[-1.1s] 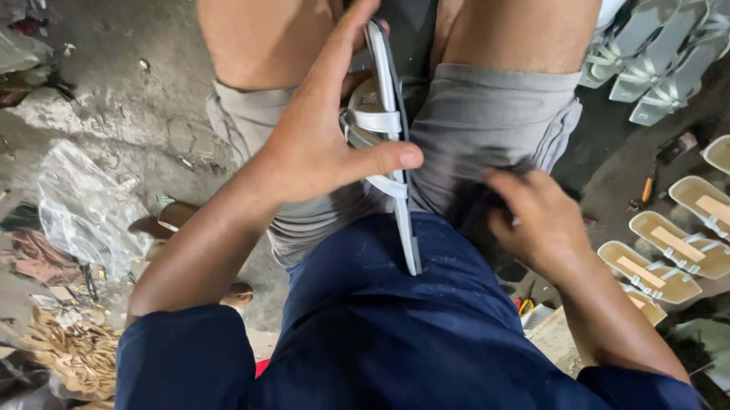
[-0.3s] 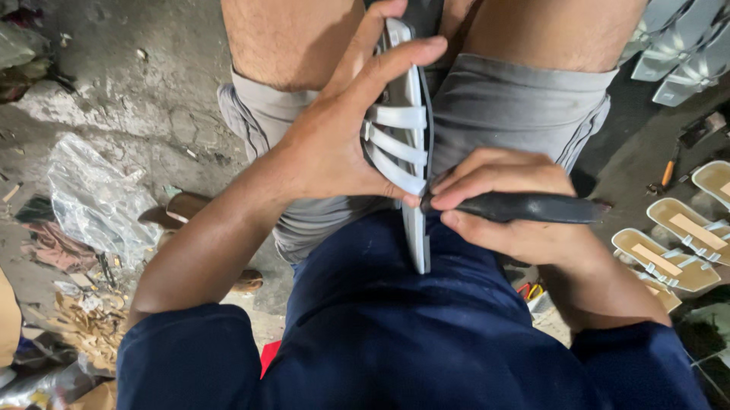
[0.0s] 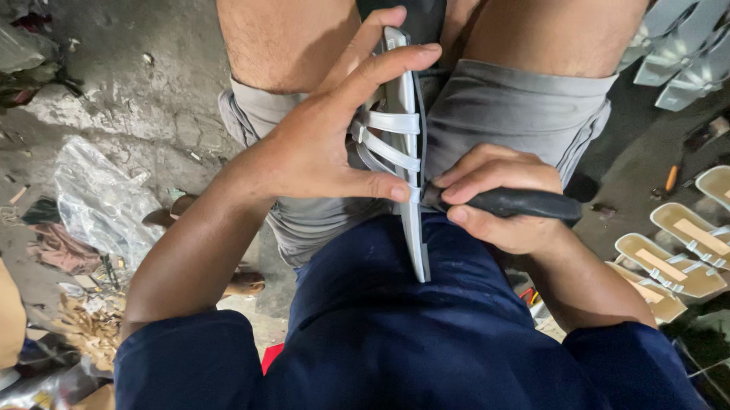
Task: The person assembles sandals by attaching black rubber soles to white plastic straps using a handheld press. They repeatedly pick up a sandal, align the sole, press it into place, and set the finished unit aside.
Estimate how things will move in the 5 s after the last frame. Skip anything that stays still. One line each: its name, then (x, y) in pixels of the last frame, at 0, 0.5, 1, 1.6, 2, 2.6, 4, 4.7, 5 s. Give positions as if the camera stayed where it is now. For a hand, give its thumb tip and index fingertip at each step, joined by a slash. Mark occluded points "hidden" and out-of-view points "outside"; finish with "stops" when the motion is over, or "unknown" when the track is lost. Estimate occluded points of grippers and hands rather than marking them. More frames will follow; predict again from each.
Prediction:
white strappy sandal with black sole: (406, 154) (404, 160) (409, 153) (412, 158) (419, 178) (426, 183) (463, 180) (476, 210) (441, 195)
black-handled trimming knife: (502, 202) (505, 192) (516, 172) (503, 227) (532, 223) (559, 223) (602, 234) (689, 285) (566, 242)
left hand: (406, 210)/(422, 63) (403, 196)/(423, 75) (406, 191)/(424, 65) (412, 226)/(417, 58) (428, 233)/(425, 61) (435, 229)/(446, 84) (474, 202)/(503, 130) (475, 260)/(527, 117) (445, 247)/(495, 137)
right hand: (446, 211)/(447, 196) (444, 205)/(445, 189) (455, 192)/(454, 177) (452, 232)/(454, 220) (465, 233)/(468, 217) (479, 234)/(478, 216) (519, 220)/(522, 206) (561, 282)/(573, 263) (487, 245)/(493, 234)

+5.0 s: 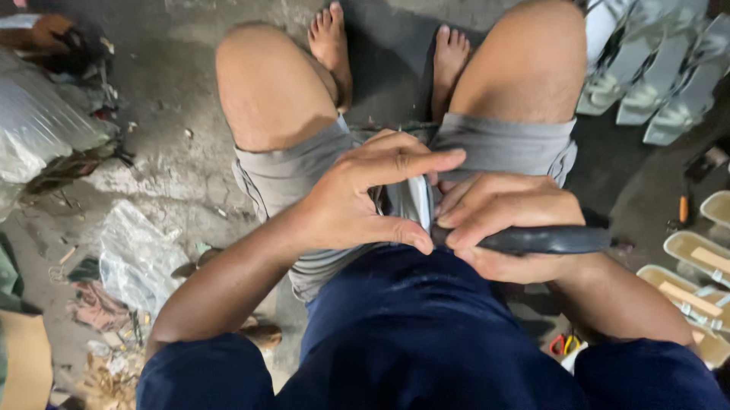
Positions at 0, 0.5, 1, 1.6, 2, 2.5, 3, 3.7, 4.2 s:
white strappy sandal with black sole: (415, 205) (402, 219) (400, 214) (401, 205) (407, 197) (403, 177) (405, 184) stops
black-handled trimming knife: (522, 239) (487, 238) (498, 242) (487, 234) (486, 225) (487, 257) (491, 251) (499, 253) (505, 247)
left hand: (424, 250)/(451, 157) (413, 252)/(441, 212) (422, 260)/(450, 209) (407, 251)/(414, 164) (422, 252)/(444, 175) (416, 205)/(349, 115) (416, 259)/(419, 151) (412, 264)/(430, 178) (410, 258)/(410, 138)
right hand: (460, 247)/(462, 236) (441, 248)/(443, 241) (452, 258)/(447, 248) (444, 254)/(438, 243) (447, 256)/(437, 243) (433, 244)/(453, 215) (444, 265)/(442, 252) (452, 274)/(452, 261) (453, 263)/(454, 252)

